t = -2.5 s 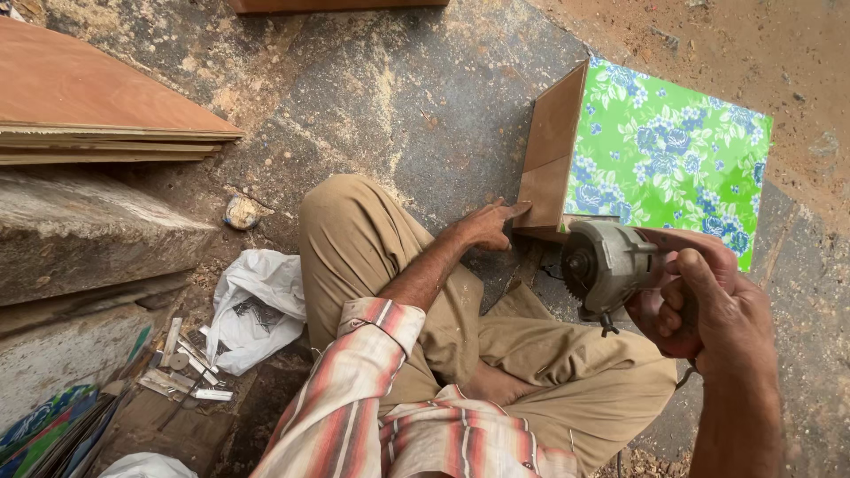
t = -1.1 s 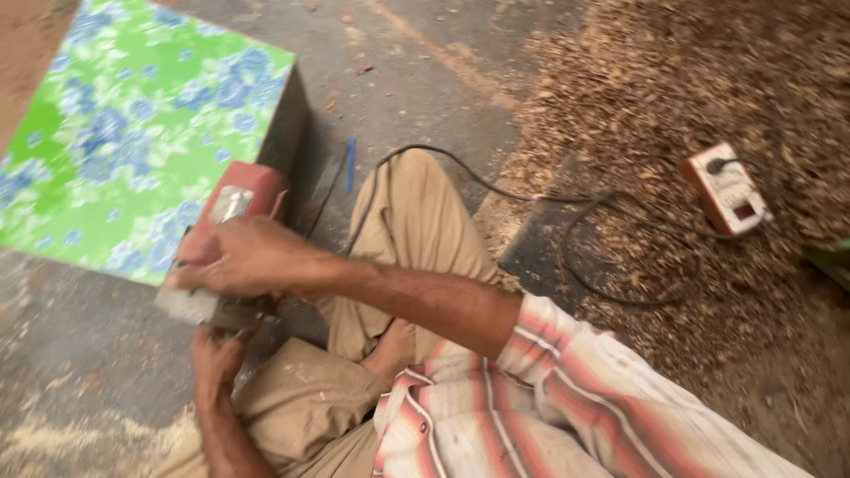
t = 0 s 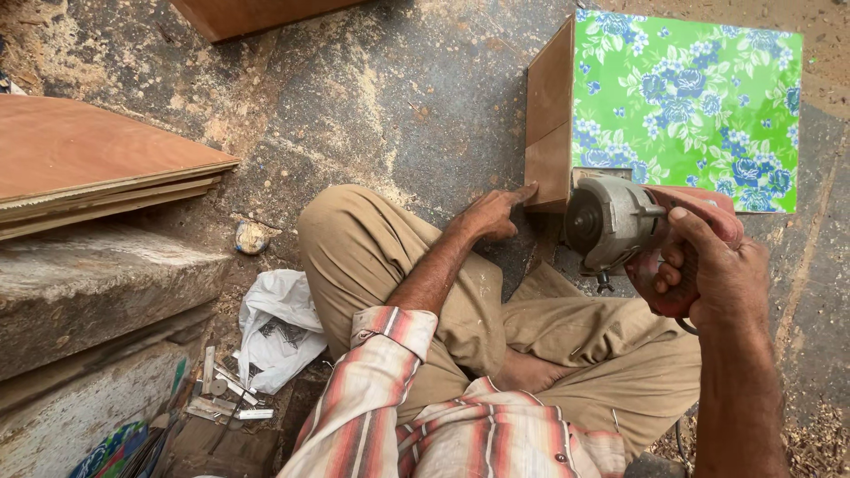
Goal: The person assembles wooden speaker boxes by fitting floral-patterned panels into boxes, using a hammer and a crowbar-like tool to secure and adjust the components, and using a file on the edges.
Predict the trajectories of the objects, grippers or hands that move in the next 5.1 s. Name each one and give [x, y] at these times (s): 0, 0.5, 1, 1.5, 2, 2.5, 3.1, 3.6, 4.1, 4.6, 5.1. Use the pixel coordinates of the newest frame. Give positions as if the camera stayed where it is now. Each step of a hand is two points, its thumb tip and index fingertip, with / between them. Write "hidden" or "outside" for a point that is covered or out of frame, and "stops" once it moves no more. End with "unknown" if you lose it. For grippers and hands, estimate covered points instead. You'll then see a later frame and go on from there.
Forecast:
red and grey electric circular saw: [644, 232] [638, 199] [635, 143] [638, 220] [640, 172] [635, 204] [642, 143] [643, 92] [644, 30] outside [653, 178]
open plywood box with green floral back: [667, 117] [654, 107] [638, 90] [639, 102] [640, 99] [635, 101] [628, 78] [635, 93] [622, 101] [607, 93] [659, 79]
left hand: [506, 230]/[534, 181] [510, 226]/[539, 179] [516, 228]/[539, 179] [514, 226]/[544, 179] [516, 226]/[542, 177] [514, 225]/[544, 178] [514, 222]/[545, 175] [516, 223]/[544, 173] [519, 222]/[547, 169] [516, 225]/[542, 173] [500, 166]/[510, 150]
right hand: [679, 214]/[670, 214] [666, 181]/[664, 178] [662, 119]/[663, 109] [667, 213]/[659, 214] [669, 152]/[665, 152] [669, 194]/[660, 189] [675, 122]/[671, 112] [674, 63]/[675, 62] outside outside [730, 128]/[704, 142]

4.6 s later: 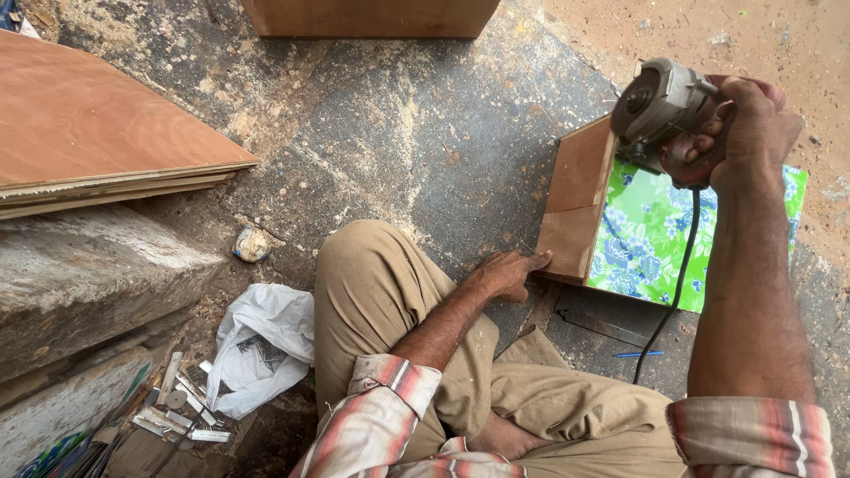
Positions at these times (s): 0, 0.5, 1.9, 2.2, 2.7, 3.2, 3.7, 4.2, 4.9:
red and grey electric circular saw: [688, 117] [681, 307] outside outside [726, 467] [593, 355] [599, 335] [593, 318] [601, 288]
open plywood box with green floral back: [657, 219] [709, 225] [647, 162] [642, 174] [629, 189] [622, 166] [620, 168] [616, 161] [629, 149]
left hand: [515, 297]/[549, 254] [511, 236]/[523, 223] [708, 252]/[710, 217] [678, 271]/[652, 260] [495, 187]/[495, 194] [497, 172]/[518, 191] [506, 170]/[518, 194] [505, 167]/[511, 192] [516, 163]/[525, 186]
right hand: [727, 96]/[728, 88] [766, 289]/[732, 288] outside outside outside/[745, 456] [651, 346]/[635, 356] [643, 332]/[623, 307] [638, 320]/[633, 306] [643, 291]/[648, 278]

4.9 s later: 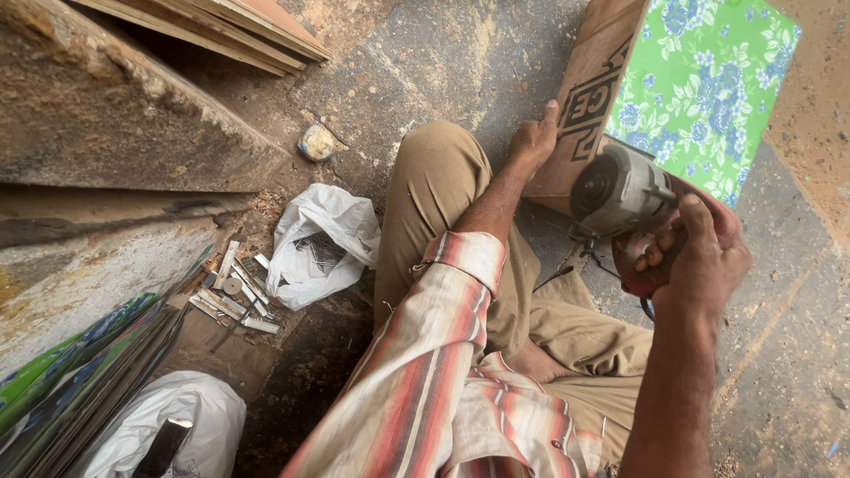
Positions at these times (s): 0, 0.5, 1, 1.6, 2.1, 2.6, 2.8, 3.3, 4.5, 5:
red and grey electric circular saw: [644, 206] [646, 240] [647, 217] [653, 194] [657, 177] [669, 161] [672, 154] [684, 121] [708, 19] outside
open plywood box with green floral back: [671, 96] [671, 97] [663, 81] [672, 77] [670, 78] [675, 80] [676, 79] [675, 98] [651, 102] [651, 87]
left hand: [554, 104]/[554, 133] [558, 97]/[554, 128] [560, 95]/[548, 124] [545, 97]/[545, 128] [540, 100]/[550, 138] [543, 106]/[543, 134] [545, 105]/[550, 142] [543, 108]/[542, 132] [545, 104]/[535, 126] [545, 100]/[544, 123]
right hand: [688, 205]/[690, 198] [691, 233]/[681, 221] [694, 210]/[689, 200] [703, 187]/[701, 178] [706, 169]/[700, 162] [717, 142]/[714, 139] [721, 138]/[715, 135] [732, 109]/[728, 96] outside outside

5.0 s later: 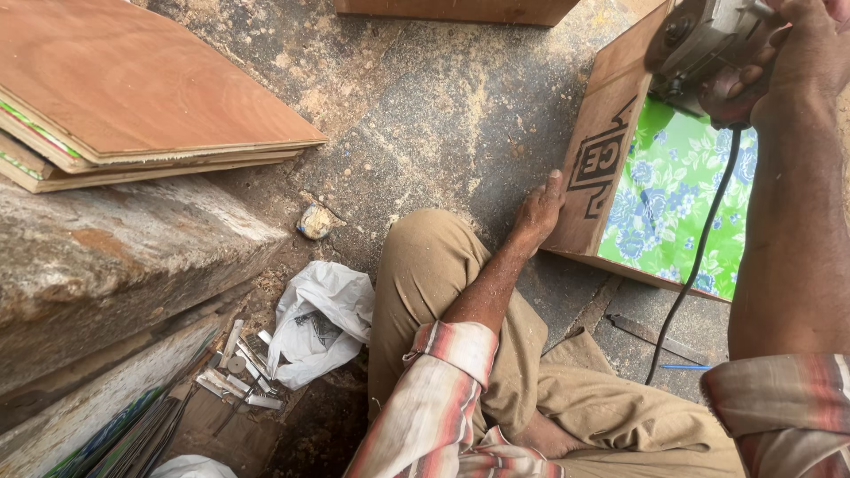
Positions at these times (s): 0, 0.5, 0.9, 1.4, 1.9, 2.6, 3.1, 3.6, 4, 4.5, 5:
red and grey electric circular saw: [724, 50] [713, 24] [713, 125] [698, 128] [709, 38] [694, 158] outside outside outside outside outside
open plywood box with green floral back: [664, 166] [663, 167] [680, 183] [672, 167] [666, 161] [681, 164] [681, 164] [628, 218] [658, 224] [717, 213] [723, 213]
left hand: [555, 172]/[558, 186] [551, 183]/[554, 194] [529, 171]/[538, 189] [542, 174]/[555, 199] [540, 173]/[549, 199] [511, 163]/[525, 179] [523, 185]/[517, 182] [516, 290]/[523, 247] [538, 278]/[550, 237] [583, 269]/[611, 224] [609, 256]/[621, 219]
right hand: [783, 16]/[783, 17] outside [772, 122]/[771, 108] [763, 121]/[765, 108] [777, 0]/[774, 15] [758, 125]/[733, 145] [777, 371]/[737, 361] outside outside unknown

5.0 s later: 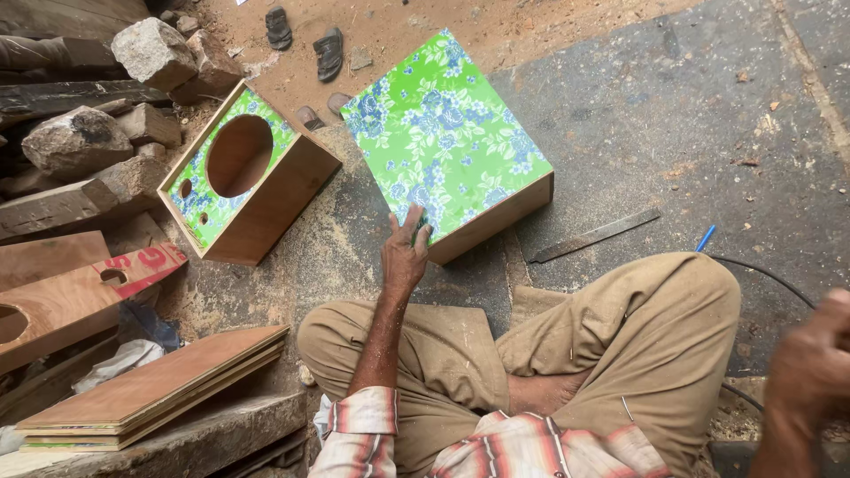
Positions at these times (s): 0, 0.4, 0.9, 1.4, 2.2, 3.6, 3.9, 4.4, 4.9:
open plywood box with green floral back: [445, 143] [444, 154] [430, 158] [502, 104] [501, 116] [448, 160] [444, 154] [475, 162] [484, 205]
left hand: [430, 230]/[418, 205] [421, 230]/[378, 225] [414, 226]/[395, 213] [494, 207]/[503, 131] [461, 141]/[414, 113] [528, 207]/[513, 205] [463, 251]/[441, 222] [547, 236]/[530, 256] [441, 312]/[434, 299]
right hand: [816, 333]/[818, 341] [524, 175]/[545, 167] [522, 182]/[533, 194] [465, 305]/[466, 304] [489, 302]/[492, 300] [552, 282]/[553, 274] [552, 301]/[555, 295] [551, 310]/[556, 304] [548, 335]/[554, 329]

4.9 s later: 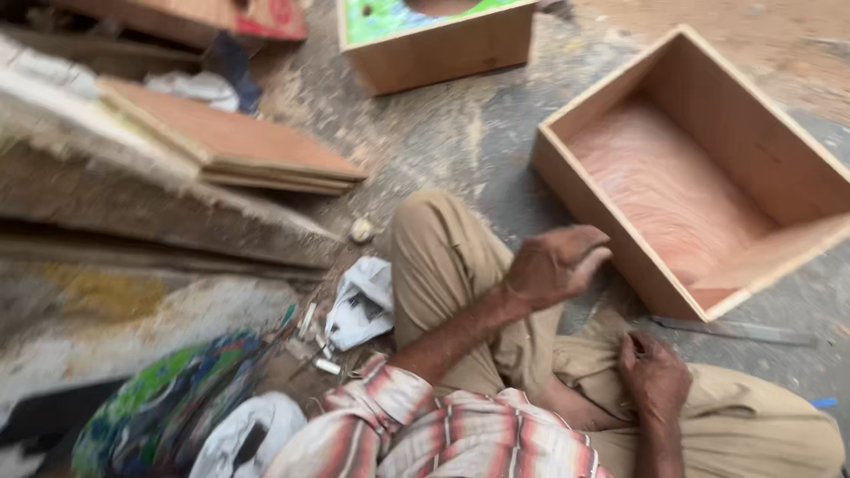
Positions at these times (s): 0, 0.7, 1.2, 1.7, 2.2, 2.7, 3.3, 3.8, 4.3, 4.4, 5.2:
floral plywood panel with three round holes: hidden hidden hidden hidden [260, 155] [296, 184] [297, 263] [535, 304] [687, 307] [683, 296] [708, 316]
left hand: [601, 256]/[601, 239] [329, 155]/[290, 113] [313, 167]/[266, 113] [311, 167]/[261, 111] [341, 203]/[283, 194] [301, 203]/[275, 194] [233, 308]/[173, 231] [322, 267]/[329, 138] [480, 183]/[487, 207] [482, 193]/[470, 220] [564, 191]/[559, 169]
right hand: [632, 339]/[639, 337] [637, 341]/[648, 348] [637, 340]/[648, 344] [635, 338]/[649, 339] [641, 335]/[653, 338] [646, 341]/[656, 340] [661, 344]/[674, 345] [643, 379]/[781, 396] [727, 407]/[707, 434] [737, 398]/[710, 423] [740, 404]/[746, 415]

